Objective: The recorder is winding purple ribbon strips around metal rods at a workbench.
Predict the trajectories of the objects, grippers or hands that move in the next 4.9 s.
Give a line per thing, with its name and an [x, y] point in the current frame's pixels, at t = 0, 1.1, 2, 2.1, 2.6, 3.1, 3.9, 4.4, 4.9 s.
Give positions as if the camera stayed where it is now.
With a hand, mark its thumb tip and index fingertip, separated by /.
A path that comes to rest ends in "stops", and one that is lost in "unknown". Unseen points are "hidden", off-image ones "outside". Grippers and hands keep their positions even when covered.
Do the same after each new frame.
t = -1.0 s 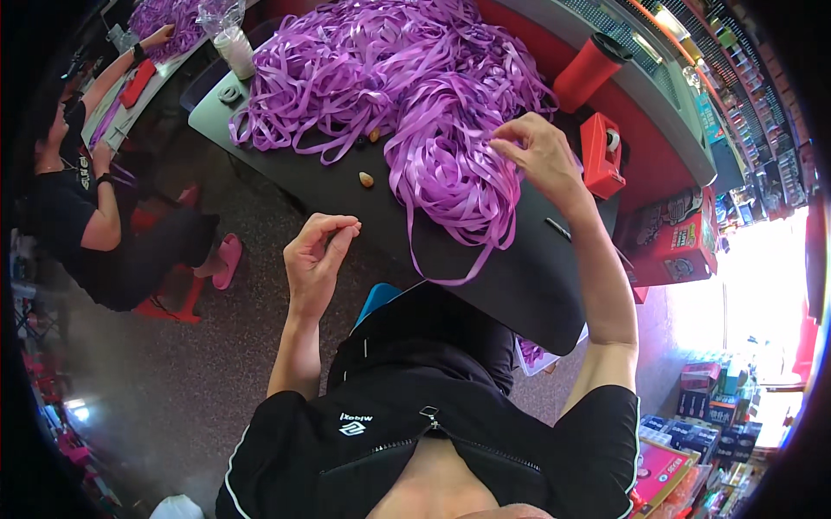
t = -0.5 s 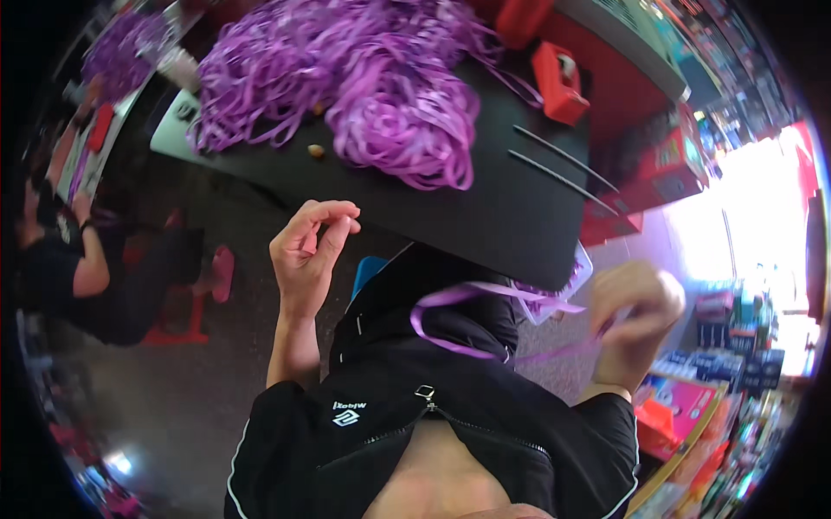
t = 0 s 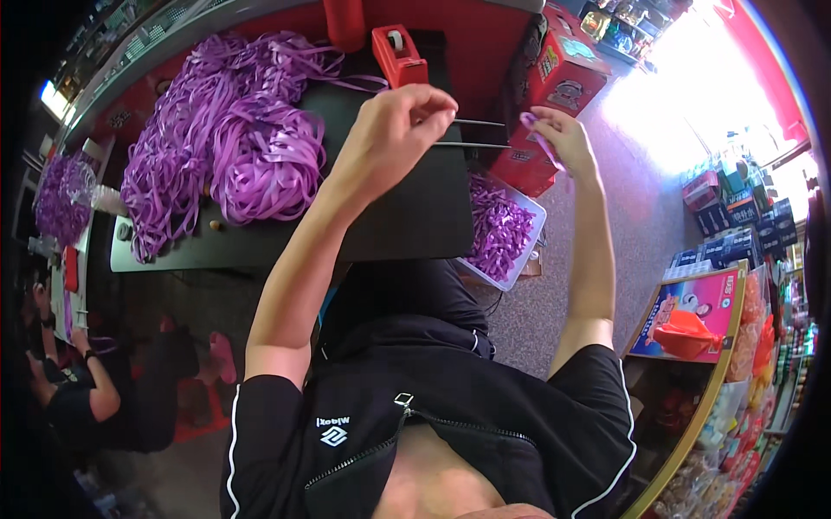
purple ribbon strip: [543, 143] [490, 141] [476, 149] [474, 151] [475, 158] [464, 170] [460, 182] [471, 195] [472, 209]
left hand: [444, 116]/[445, 110] [486, 121]/[482, 118] [479, 123]/[473, 119] [478, 122]/[473, 119] [475, 125]/[470, 119] stops
right hand: [534, 126]/[530, 118] [487, 141]/[495, 141] [494, 142]/[489, 141] [504, 141]/[495, 138] [470, 143]/[467, 136] [456, 181]/[455, 177] [456, 239]/[463, 231] [466, 272]/[469, 264] [469, 302]/[470, 295]

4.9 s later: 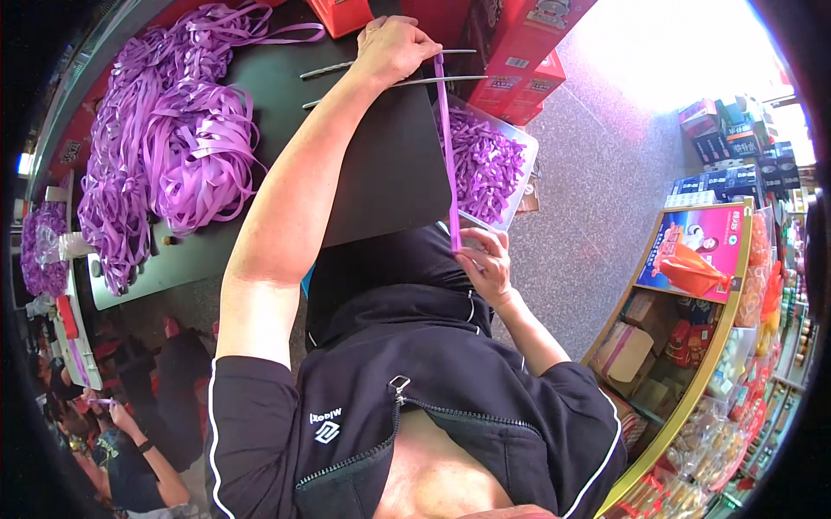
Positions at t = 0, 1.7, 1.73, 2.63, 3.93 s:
purple ribbon strip: [449, 153] [479, 66] [498, 74] [498, 158] [440, 81]
right hand: [459, 258]/[460, 250] [677, 69]/outside [680, 76]/[628, 1] [582, 284]/[577, 243] [441, 90]/[429, 82]

